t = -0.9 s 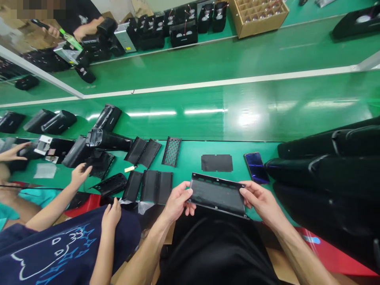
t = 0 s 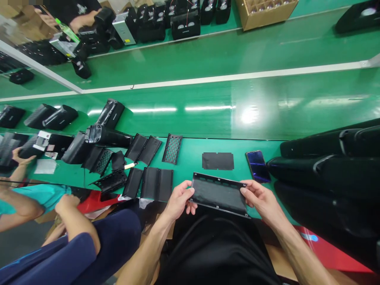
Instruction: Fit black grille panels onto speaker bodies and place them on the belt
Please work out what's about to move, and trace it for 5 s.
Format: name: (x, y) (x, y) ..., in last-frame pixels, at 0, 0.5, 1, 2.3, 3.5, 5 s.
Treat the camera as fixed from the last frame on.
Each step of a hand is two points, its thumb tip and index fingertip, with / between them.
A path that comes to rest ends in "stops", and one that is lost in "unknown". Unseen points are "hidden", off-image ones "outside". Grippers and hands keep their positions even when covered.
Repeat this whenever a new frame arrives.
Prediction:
black perforated grille panel: (219, 195) (220, 195) (227, 190) (200, 182) stops
black fabric liner sheet: (219, 196) (220, 195) (206, 183) hidden hidden hidden
left hand: (196, 187)/(195, 190) (196, 188)/(197, 190) (187, 182)/(191, 183) (164, 210)/(164, 220) unknown
right hand: (240, 187)/(238, 185) (239, 187)/(239, 186) (243, 184)/(242, 184) (217, 182)/(221, 179) (168, 152)/(174, 151) (194, 196)/(203, 194)

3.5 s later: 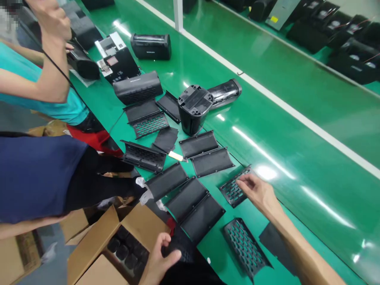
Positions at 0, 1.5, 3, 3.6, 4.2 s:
black perforated grille panel: (246, 247) (245, 246) (285, 266) stops
black grille panel with liner: (203, 219) (203, 219) (240, 282) outside outside
right hand: (238, 180)/(240, 182) (236, 265)/(239, 262) (274, 271)/(265, 269) outside outside

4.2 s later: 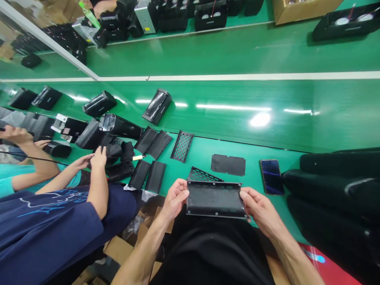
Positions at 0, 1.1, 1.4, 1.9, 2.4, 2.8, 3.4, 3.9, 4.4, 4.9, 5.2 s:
black grille panel with liner: (216, 199) (215, 198) (214, 197) (215, 198) (216, 198) (215, 198) (215, 196) (215, 195) (215, 194) (217, 192) (220, 187)
left hand: (189, 191)/(185, 189) (191, 193)/(186, 188) (192, 193)/(187, 188) (192, 194)/(187, 189) (192, 194)/(188, 188) (192, 194)/(188, 187) (191, 195)/(188, 185) (192, 195)/(188, 185) (192, 195)/(188, 184) (193, 193)/(190, 181) (194, 187)/(193, 176)
right hand: (239, 191)/(238, 198) (237, 189)/(237, 197) (235, 189)/(238, 197) (235, 188)/(238, 197) (236, 188)/(238, 196) (237, 188)/(238, 195) (238, 191)/(237, 192) (238, 191)/(236, 191) (237, 190)/(235, 191) (241, 185)/(237, 187) (246, 181)/(241, 181)

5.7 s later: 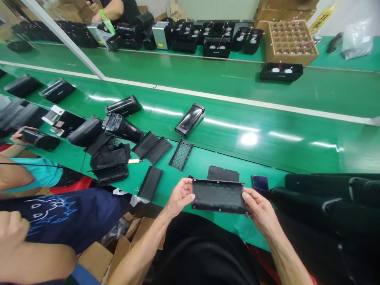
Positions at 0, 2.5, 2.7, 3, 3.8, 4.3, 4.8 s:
black grille panel with liner: (219, 196) (197, 186) (205, 190) (206, 197) (212, 196) (217, 199) (206, 180)
black speaker body: hidden hidden hidden (229, 198) (227, 197) (231, 196) (225, 179)
left hand: (195, 196)/(193, 184) (182, 178)/(208, 173) (194, 185)/(215, 179) (206, 194)/(217, 178) (211, 194)/(221, 181) (218, 191)/(226, 182) (212, 181)/(212, 172)

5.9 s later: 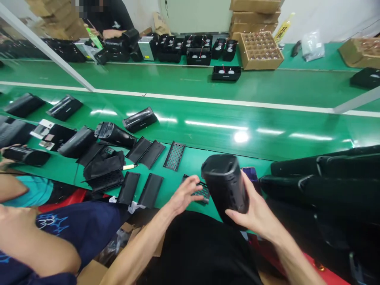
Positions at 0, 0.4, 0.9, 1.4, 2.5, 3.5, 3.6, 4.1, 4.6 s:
black grille panel with liner: (213, 193) (220, 231) (219, 232) (216, 229) (218, 212) (220, 208) (220, 207) (216, 215) (232, 217)
black speaker body: (227, 188) (223, 216) (221, 217) (218, 214) (218, 214) (220, 210) (220, 209) (218, 208) (231, 220)
left hand: (200, 188)/(202, 179) (199, 217)/(197, 188) (197, 215)/(195, 191) (196, 211)/(193, 192) (200, 189)/(197, 198) (190, 187)/(189, 187) (179, 185)/(179, 184) (99, 180)/(112, 177) (218, 190)/(213, 192)
right hand: (223, 206)/(234, 171) (240, 238)/(239, 200) (242, 233)/(242, 207) (242, 224)/(241, 203) (233, 201)/(234, 206) (236, 199)/(233, 208) (236, 199)/(233, 207) (241, 205)/(239, 200) (258, 222)/(244, 218)

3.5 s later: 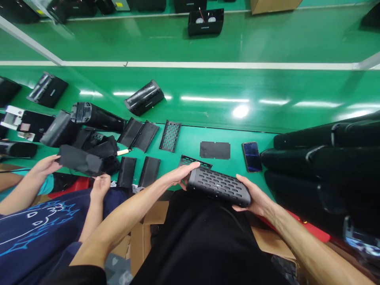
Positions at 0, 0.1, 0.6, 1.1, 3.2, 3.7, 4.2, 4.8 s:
black grille panel with liner: (218, 186) (219, 186) (215, 194) (230, 194) hidden hidden hidden hidden
black speaker body: (218, 188) (219, 187) (216, 187) (230, 196) hidden hidden hidden hidden
left hand: (187, 169)/(186, 169) (176, 168)/(176, 167) (89, 171)/(105, 166) (216, 170)/(211, 172) (245, 208)/(249, 194) unknown
right hand: (235, 176)/(231, 185) (235, 176)/(232, 184) (240, 183)/(238, 177) (256, 196)/(242, 193) unknown

